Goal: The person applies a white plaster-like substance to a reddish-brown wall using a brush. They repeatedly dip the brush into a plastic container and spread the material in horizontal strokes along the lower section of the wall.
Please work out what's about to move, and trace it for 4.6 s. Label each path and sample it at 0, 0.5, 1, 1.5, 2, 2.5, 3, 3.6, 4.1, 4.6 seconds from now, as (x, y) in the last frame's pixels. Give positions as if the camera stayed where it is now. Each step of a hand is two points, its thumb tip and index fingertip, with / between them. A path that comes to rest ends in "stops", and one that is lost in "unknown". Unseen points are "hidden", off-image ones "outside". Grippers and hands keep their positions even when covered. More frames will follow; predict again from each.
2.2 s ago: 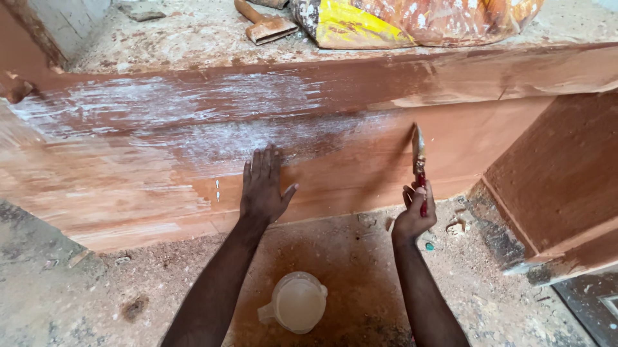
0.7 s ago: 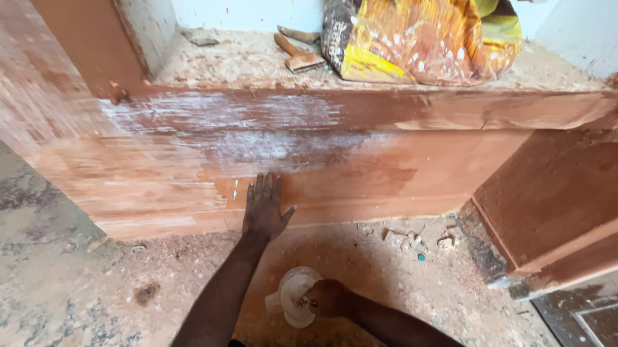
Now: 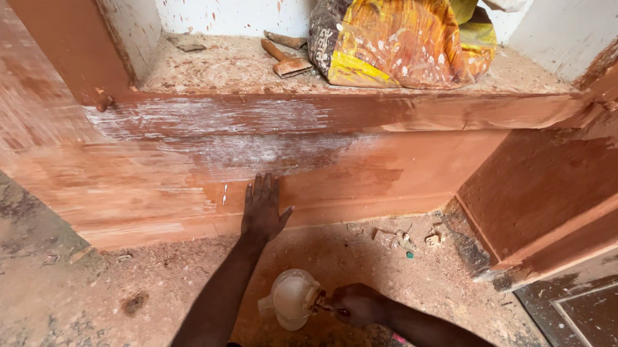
red-handled paintbrush: (322, 304) (326, 296) (325, 282) (347, 254) (354, 174) (335, 168) (412, 165) (332, 164) (410, 160) (308, 160)
left hand: (294, 205)/(274, 173) (295, 218)/(279, 188) (291, 251)/(279, 223) (292, 239)/(278, 210) (319, 198)/(298, 165) (315, 202)/(295, 171) (317, 205)/(299, 174) (311, 194)/(290, 164) (311, 191)/(290, 160) (293, 195)/(272, 161)
right hand: (337, 316)/(328, 308) (344, 302)/(333, 298) (336, 272)/(334, 277) (364, 258)/(359, 252) (359, 186)/(351, 185) (346, 178)/(344, 177) (420, 179)/(417, 172) (346, 173)/(342, 169) (417, 173)/(414, 169) (325, 167)/(320, 159)

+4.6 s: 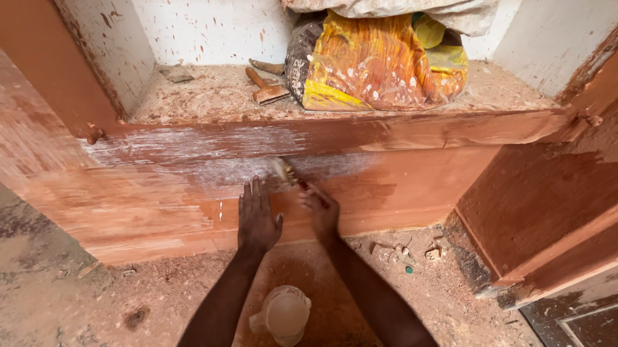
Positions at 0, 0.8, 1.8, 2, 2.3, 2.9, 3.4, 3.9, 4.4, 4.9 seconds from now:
red-handled paintbrush: (295, 179) (320, 189) (292, 310) (289, 312) (295, 321) (292, 315) (315, 307) (325, 300) (316, 301) (336, 213)
left hand: (282, 213)/(261, 181) (272, 227)/(258, 195) (270, 255)/(263, 225) (272, 257)/(264, 228) (269, 288)/(262, 262) (268, 295)/(262, 269) (268, 295)/(262, 268) (266, 294)/(260, 268) (267, 275)/(258, 248) (280, 232)/(273, 203)
right hand: (311, 186)/(306, 178) (327, 197)/(324, 196) (302, 317)/(296, 309) (294, 322)/(292, 314) (302, 328)/(294, 323) (304, 321)/(295, 313) (328, 296)/(324, 304) (336, 288)/(334, 298) (328, 300)/(323, 299) (344, 235)/(345, 224)

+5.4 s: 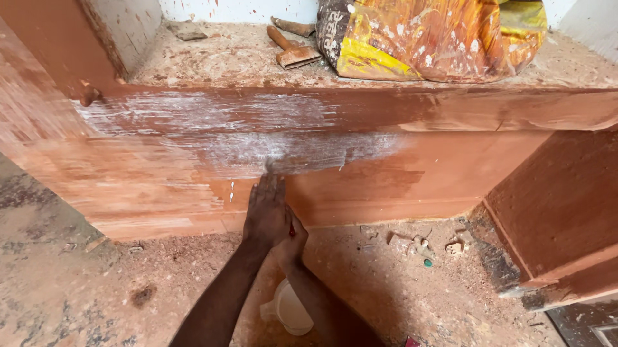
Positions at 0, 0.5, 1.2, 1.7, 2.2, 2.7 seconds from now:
red-handled paintbrush: (273, 172) (381, 182) (290, 205) (385, 190) (321, 195) (324, 190)
left hand: (288, 208)/(279, 177) (294, 212)/(288, 183) (289, 215)/(279, 183) (289, 220)/(281, 189) (289, 213)/(282, 182) (280, 219)/(272, 189)
right hand: (283, 209)/(285, 195) (397, 201)/(395, 193) (300, 218)/(298, 207) (397, 211)/(396, 203) (321, 213)/(319, 213) (339, 205)/(336, 203)

